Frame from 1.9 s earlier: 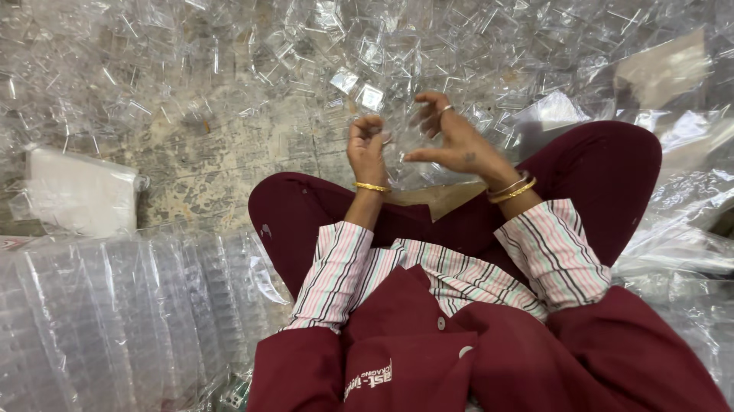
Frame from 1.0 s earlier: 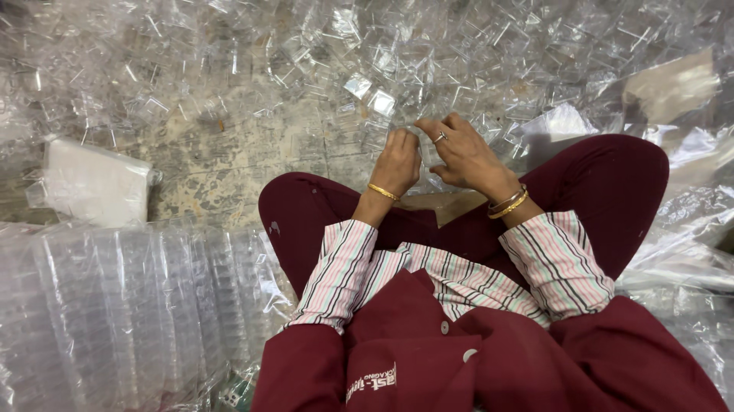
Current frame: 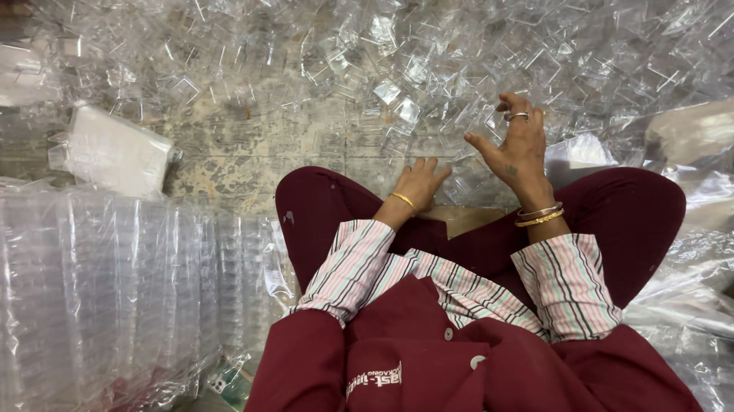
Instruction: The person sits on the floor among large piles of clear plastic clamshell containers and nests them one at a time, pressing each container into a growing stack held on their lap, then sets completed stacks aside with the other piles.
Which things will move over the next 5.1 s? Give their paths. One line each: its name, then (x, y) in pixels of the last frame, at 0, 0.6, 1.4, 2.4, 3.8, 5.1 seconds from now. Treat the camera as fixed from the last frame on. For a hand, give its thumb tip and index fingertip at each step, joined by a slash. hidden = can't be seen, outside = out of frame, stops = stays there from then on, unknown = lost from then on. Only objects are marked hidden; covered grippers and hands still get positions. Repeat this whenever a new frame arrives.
stack of clear plastic containers: (482, 143) (433, 156) (461, 135) (436, 136) (440, 154) (461, 139)
left hand: (432, 198)/(449, 167) (385, 128)/(379, 124) (411, 142)/(405, 127) (429, 147)/(425, 124) (401, 139)/(415, 123) (422, 151)/(416, 111)
right hand: (468, 138)/(503, 96) (425, 174)/(434, 135) (469, 126)/(476, 93) (439, 153)/(458, 104) (452, 153)/(433, 130) (476, 120)/(479, 87)

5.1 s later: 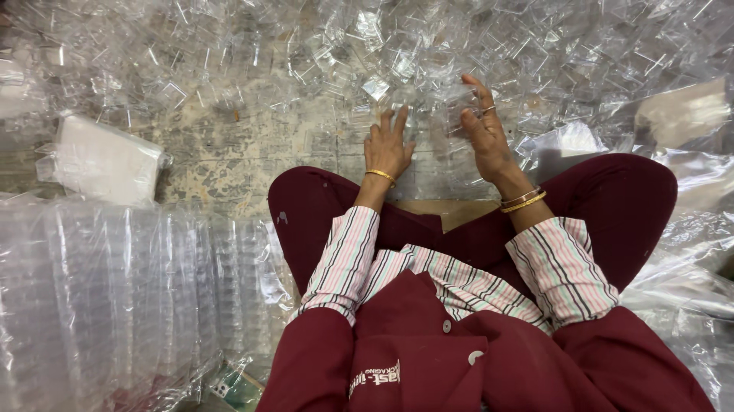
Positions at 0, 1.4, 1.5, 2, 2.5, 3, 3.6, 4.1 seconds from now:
stack of clear plastic containers: (450, 132) (438, 131) (436, 131) (418, 137) (421, 140) (419, 136) (415, 132) (424, 146)
left hand: (413, 146)/(405, 106) (385, 130)/(356, 98) (383, 135)/(362, 117) (373, 103)/(370, 85) (380, 114)/(374, 80) (391, 117)/(366, 105) (409, 142)/(418, 111) (416, 156)/(427, 140)
right hand: (464, 113)/(465, 78) (439, 130)/(445, 99) (435, 132)/(443, 98) (424, 146)/(429, 107) (430, 137)/(430, 101) (424, 143)/(424, 105) (418, 154)/(428, 108) (446, 121)/(429, 117)

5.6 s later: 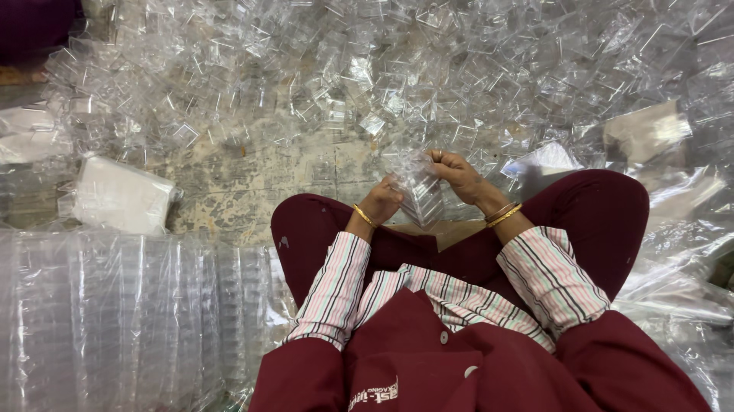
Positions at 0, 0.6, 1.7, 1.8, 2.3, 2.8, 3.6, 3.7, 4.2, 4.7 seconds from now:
stack of clear plastic containers: (417, 189) (416, 182) (417, 184) (417, 184) (393, 159) (228, 144) (247, 147) stops
left hand: (403, 196)/(422, 170) (405, 185)/(421, 153) (405, 183)/(428, 160) (405, 186)/(429, 159) (396, 167)/(394, 135) (249, 133)/(213, 158) (290, 146)/(268, 183) (301, 142)/(281, 173) (420, 176)/(412, 144) (403, 143)/(375, 115)
right hand: (425, 165)/(414, 165) (435, 162)/(430, 158) (438, 164)/(437, 162) (438, 166)/(434, 164) (432, 157)/(429, 154) (431, 155)/(432, 154) (442, 207)/(441, 168) (448, 213)/(437, 174) (440, 187)/(424, 183) (424, 190)/(423, 172)

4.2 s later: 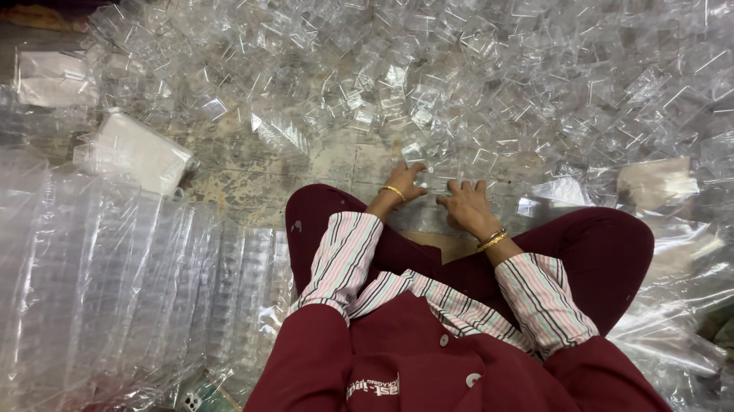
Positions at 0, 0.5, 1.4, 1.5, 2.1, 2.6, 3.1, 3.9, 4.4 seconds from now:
stack of clear plastic containers: hidden (457, 174) (458, 153) (454, 152) (455, 155) (464, 159) (465, 158) (461, 157) (446, 178)
small clear plastic container: hidden hidden (410, 141) (410, 141) (410, 141) (410, 141) (410, 141) (421, 144) (430, 156)
left hand: (433, 190)/(430, 159) (425, 155)/(402, 124) (453, 188)/(443, 152) (455, 188)/(453, 161) (458, 190)/(431, 150) (450, 183)/(452, 179) (453, 186)/(446, 188) (421, 179)/(430, 144) (426, 186)/(437, 148)
right hand: (450, 205)/(435, 199) (434, 204)/(436, 188) (465, 157)/(473, 135) (464, 156)/(468, 137) (465, 157)/(473, 138) (468, 155)/(489, 138) (465, 156)/(491, 139) (464, 159)/(479, 134) (445, 180)/(450, 158)

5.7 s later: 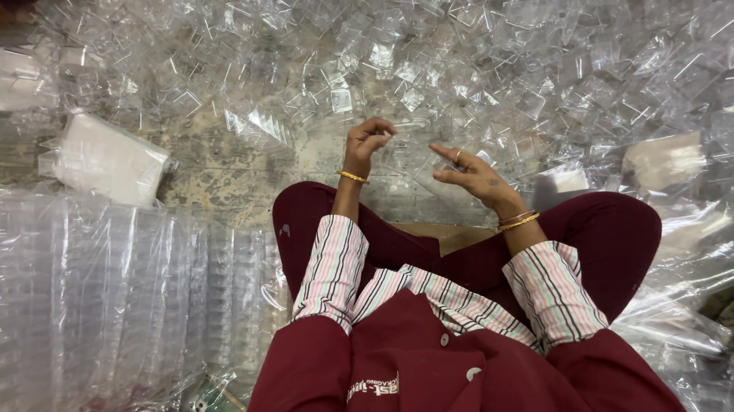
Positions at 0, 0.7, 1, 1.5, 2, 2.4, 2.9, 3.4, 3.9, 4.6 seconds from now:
stack of clear plastic containers: (427, 169) (426, 180) (431, 158) (439, 152) (424, 163) (422, 160) (447, 132) (468, 112) (506, 111) (470, 127)
left hand: (382, 137)/(391, 132) (392, 130)/(413, 122) (410, 157)/(397, 120) (378, 131)/(363, 106) (381, 144)/(406, 121) (392, 137)/(397, 117) (461, 185)/(424, 124) (453, 182)/(426, 127) (437, 176)/(430, 133) (454, 180)/(412, 128)
right hand: (437, 174)/(434, 146) (431, 170)/(421, 152) (445, 154)/(439, 128) (454, 144)/(449, 121) (434, 164)/(435, 133) (442, 158)/(432, 137) (462, 140)/(469, 111) (478, 134)/(493, 105) (512, 127)/(536, 102) (481, 140)/(494, 112)

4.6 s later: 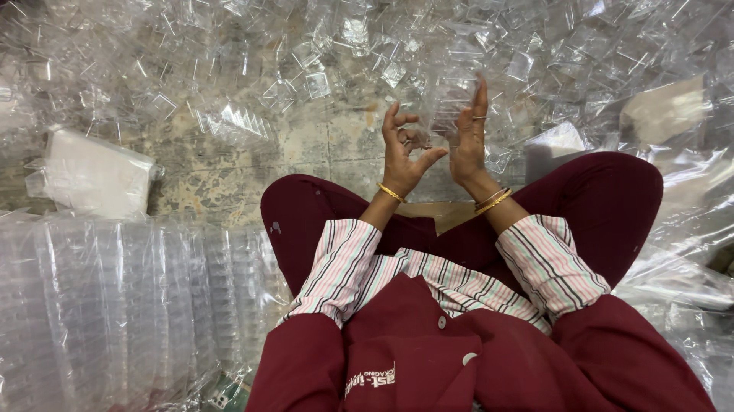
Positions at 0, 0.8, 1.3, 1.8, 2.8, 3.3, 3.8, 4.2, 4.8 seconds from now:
stack of clear plastic containers: (233, 124) (233, 124) (233, 124) (233, 124) (233, 124) (229, 112) (207, 107) (258, 110) (268, 167)
stack of clear plastic containers: (456, 97) (411, 129) (422, 111) (420, 110) (421, 121) (421, 109) (416, 114) (366, 148) (365, 179)
left hand: (445, 155)/(396, 105) (401, 128)/(371, 85) (425, 140)/(414, 120) (422, 134)/(420, 126) (238, 117)/(172, 152) (258, 98)/(218, 119) (249, 97)/(208, 102) (299, 144)/(248, 85) (223, 221)/(121, 127)
right hand: (470, 110)/(481, 78) (429, 127)/(418, 107) (433, 121)/(442, 84) (430, 126)/(439, 89) (427, 123)/(434, 86) (430, 123)/(437, 85) (422, 125)/(428, 88) (394, 167)/(389, 133) (390, 198)/(390, 175)

